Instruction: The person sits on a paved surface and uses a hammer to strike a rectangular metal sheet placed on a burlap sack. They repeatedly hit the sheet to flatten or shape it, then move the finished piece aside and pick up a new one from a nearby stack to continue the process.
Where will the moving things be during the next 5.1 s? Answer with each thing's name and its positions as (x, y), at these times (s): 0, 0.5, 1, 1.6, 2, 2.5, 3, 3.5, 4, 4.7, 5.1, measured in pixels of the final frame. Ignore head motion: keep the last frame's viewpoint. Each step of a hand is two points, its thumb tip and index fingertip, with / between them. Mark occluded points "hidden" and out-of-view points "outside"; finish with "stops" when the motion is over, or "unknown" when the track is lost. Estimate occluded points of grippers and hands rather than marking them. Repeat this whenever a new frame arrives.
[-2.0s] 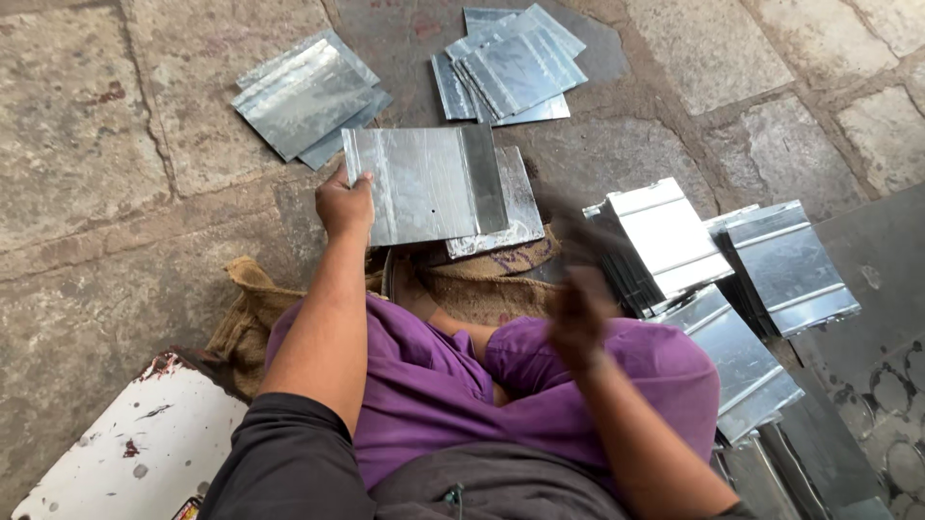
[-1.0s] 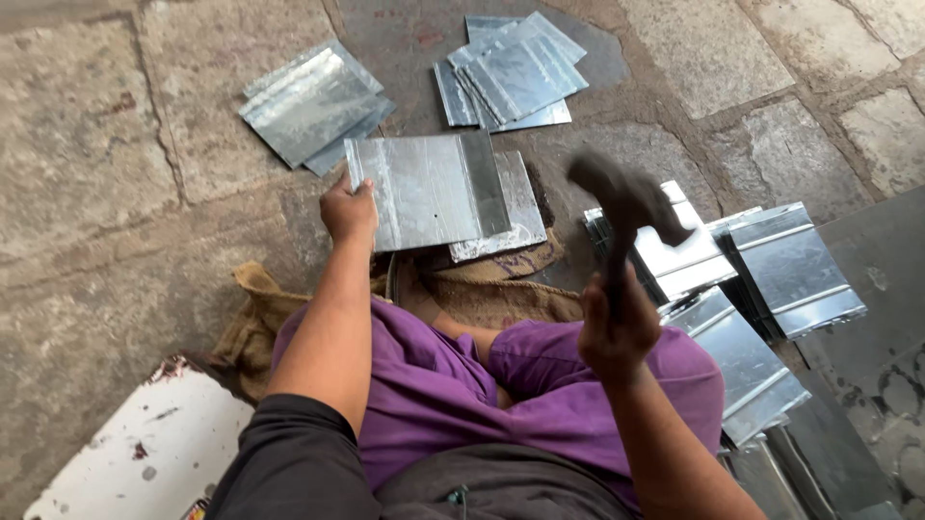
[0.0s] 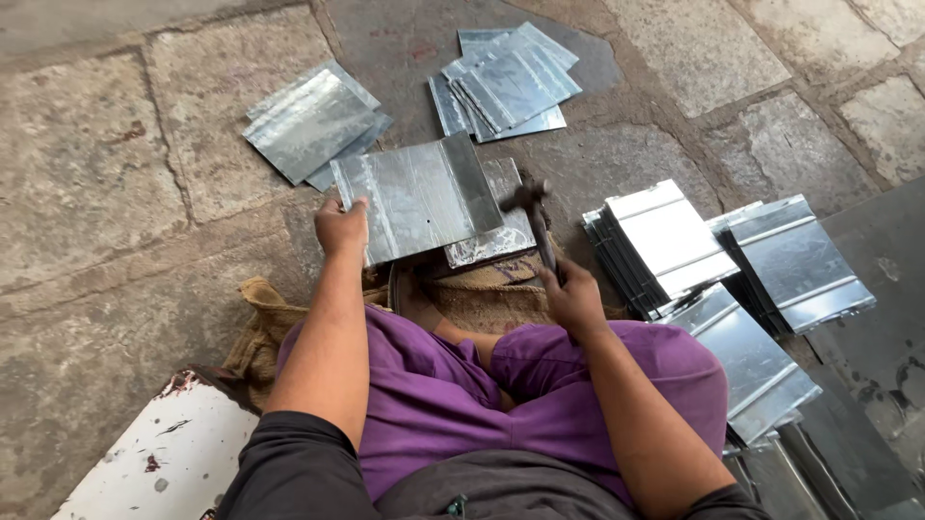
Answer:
claw hammer: (541, 234) (575, 241) (595, 241) (538, 248) (561, 235) (505, 254) (592, 268) (699, 304) (760, 260) (792, 293) (543, 209)
metal sheet with small hole: (416, 198) (415, 186) (442, 200) (410, 197) (416, 197) (419, 196) (422, 192) (424, 196) stops
left hand: (362, 196)/(357, 199) (368, 189)/(368, 190) (360, 237)/(361, 188) (364, 218)/(346, 221) (383, 196)/(323, 210) (389, 194)/(344, 207) (391, 195)/(344, 207) (393, 196)/(345, 204) (399, 197)/(350, 196) stops
right hand: (540, 271)/(547, 268) (572, 248)/(564, 249) (585, 238)/(581, 254) (524, 263)/(532, 270) (562, 260)/(550, 267) (526, 263)/(521, 264) (577, 285)/(557, 274) (619, 300)/(601, 272) (689, 289)/(634, 264) (681, 279)/(653, 257) (553, 247)/(551, 267)

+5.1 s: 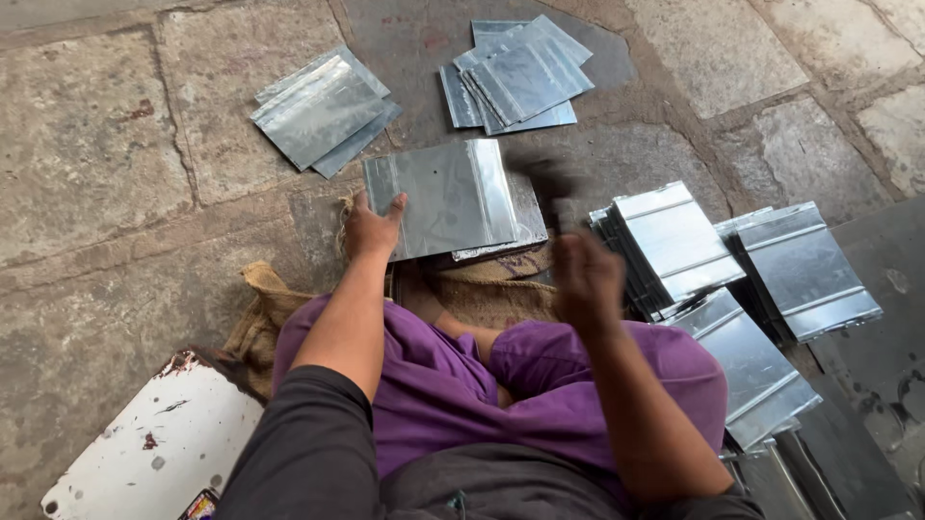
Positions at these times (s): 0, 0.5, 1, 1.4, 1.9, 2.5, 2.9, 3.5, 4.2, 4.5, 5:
claw hammer: (556, 214) (527, 229) (550, 242) (762, 260) (660, 184) (594, 184) (519, 231) (525, 240) (514, 221) (779, 209) (598, 156)
metal sheet with small hole: (441, 199) (439, 195) (443, 209) (443, 205) (437, 210) (444, 214) (442, 206) (443, 214) (444, 207) (443, 215) (441, 220)
right hand: (565, 252)/(561, 272) (536, 253)/(531, 269) (541, 251)/(538, 263) (688, 267)/(646, 256) (633, 238)/(616, 235) (590, 230)/(582, 249) (534, 244)/(532, 260) (538, 251)/(543, 260) (530, 241)/(529, 258) (679, 248)/(646, 237) (603, 213)/(578, 224)

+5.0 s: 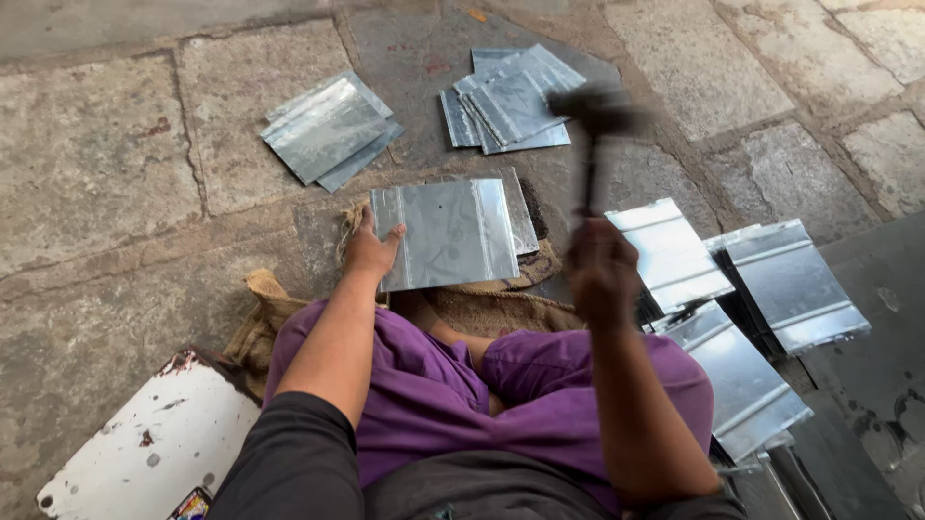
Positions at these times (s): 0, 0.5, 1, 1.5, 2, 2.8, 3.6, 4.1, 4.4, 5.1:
claw hammer: (593, 170) (525, 207) (511, 228) (554, 213) (620, 190) (517, 204) (585, 161) (564, 179) (510, 235) (549, 206)
left hand: (402, 224)/(362, 203) (402, 225)/(362, 202) (404, 228)/(362, 203) (402, 232)/(363, 209) (400, 231)/(361, 208) (393, 229)/(357, 209) (387, 227)/(353, 211) (388, 227)/(355, 209) (385, 224)/(363, 215) (377, 216)/(358, 219)
right hand: (598, 225)/(574, 236) (540, 242)/(534, 246) (528, 251)/(524, 264) (545, 239)/(538, 240) (570, 225)/(569, 230) (520, 234)/(530, 214) (572, 220)/(575, 198) (567, 237)/(564, 219) (523, 260)/(528, 245) (546, 254)/(544, 249)

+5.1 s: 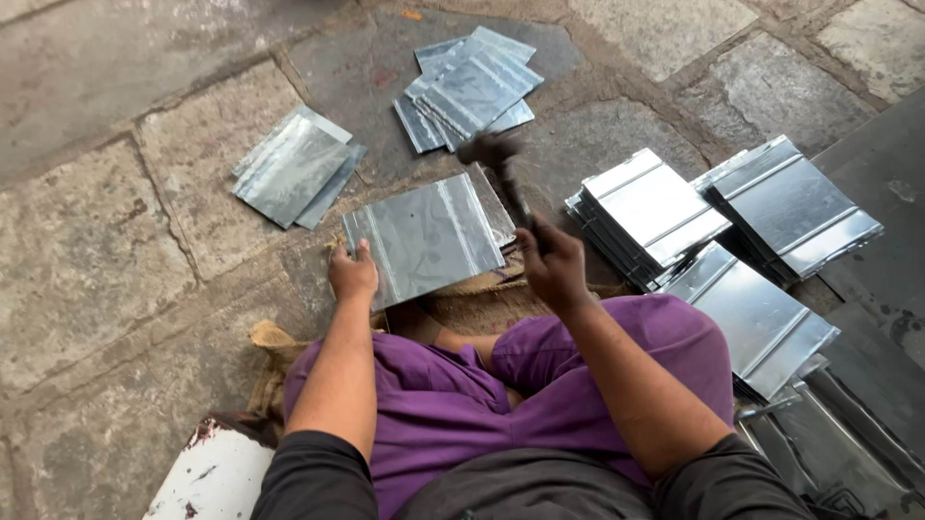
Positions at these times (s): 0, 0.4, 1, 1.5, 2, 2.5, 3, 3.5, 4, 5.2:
claw hammer: (512, 191) (503, 213) (504, 216) (498, 233) (505, 249) (504, 227) (506, 203) (500, 217) (499, 226) (518, 238)
metal sheet with small hole: (423, 240) (426, 245) (424, 243) (424, 238) (408, 241) (409, 239) (415, 253) (398, 252) (358, 112) (463, 96)
left hand: (364, 243)/(349, 250) (362, 242)/(346, 250) (355, 244)/(349, 256) (352, 244)/(351, 257) (354, 241)/(340, 252) (353, 240)/(335, 241) (358, 245)/(333, 246) (338, 253)/(329, 258) (284, 131)/(315, 131) (383, 224)/(383, 230)
right hand: (521, 238)/(520, 233) (515, 248)/(517, 237) (514, 253)/(513, 246) (511, 265)/(512, 250) (525, 270)/(527, 257) (524, 250)/(523, 236) (514, 233)/(519, 219) (506, 244)/(514, 222) (497, 269)/(508, 229) (753, 211)/(745, 218)

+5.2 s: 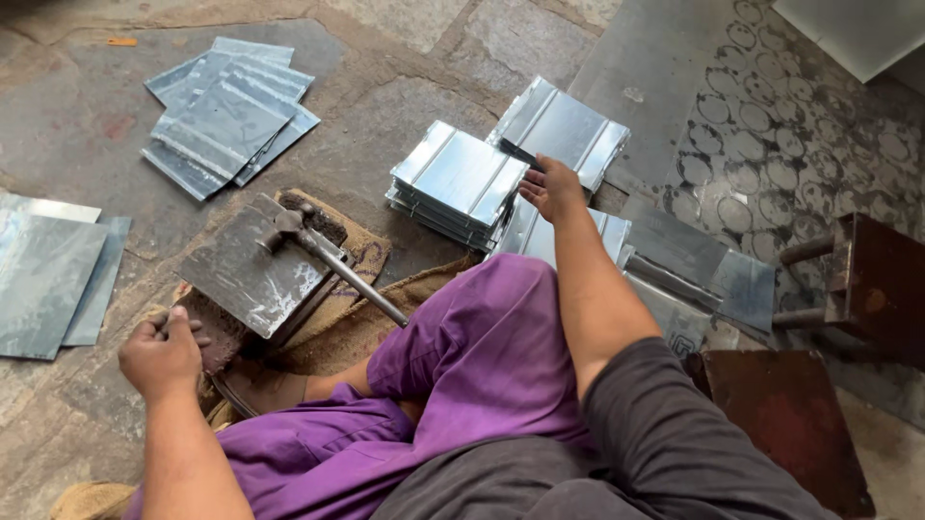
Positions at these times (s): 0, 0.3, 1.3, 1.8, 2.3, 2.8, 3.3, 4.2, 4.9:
claw hammer: (335, 264) (335, 264) (335, 264) (335, 264) (318, 265) (300, 265) (295, 249) (260, 136) (232, 162)
shiny ribbed metal sheet: (460, 170) (460, 170) (471, 164) (478, 165) (246, 293) (188, 329) (174, 336) (172, 333) (184, 333)
left hand: (176, 309)/(181, 315) (171, 312)/(174, 317) (205, 309)/(208, 314) (192, 301)/(202, 303) (107, 364)/(194, 334) (125, 361)/(133, 359) (131, 348)/(92, 369) (127, 344)/(104, 367) (134, 345)/(111, 371)
right hand: (538, 154)/(536, 161) (515, 184)/(526, 183) (513, 155)/(515, 165) (504, 150)/(507, 153) (326, 284)/(302, 295) (318, 273)/(320, 222) (335, 286)/(331, 262) (317, 215)/(324, 212) (300, 236)/(308, 229)

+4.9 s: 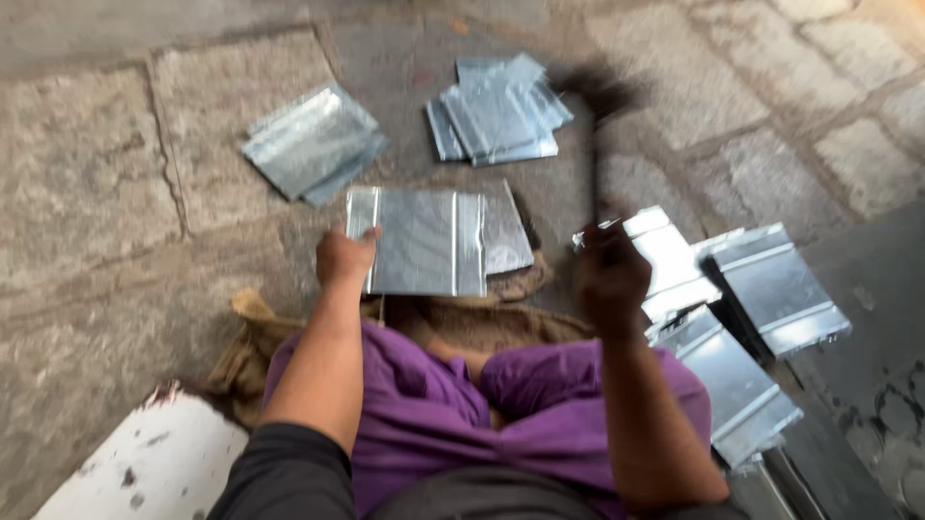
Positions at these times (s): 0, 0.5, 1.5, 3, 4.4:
claw hammer: (596, 159) (529, 224) (769, 219) (515, 260) (560, 197)
right hand: (586, 233)/(590, 232) (539, 267)/(545, 253) (644, 263)/(648, 231) (536, 295)/(536, 287) (551, 251)/(545, 251)

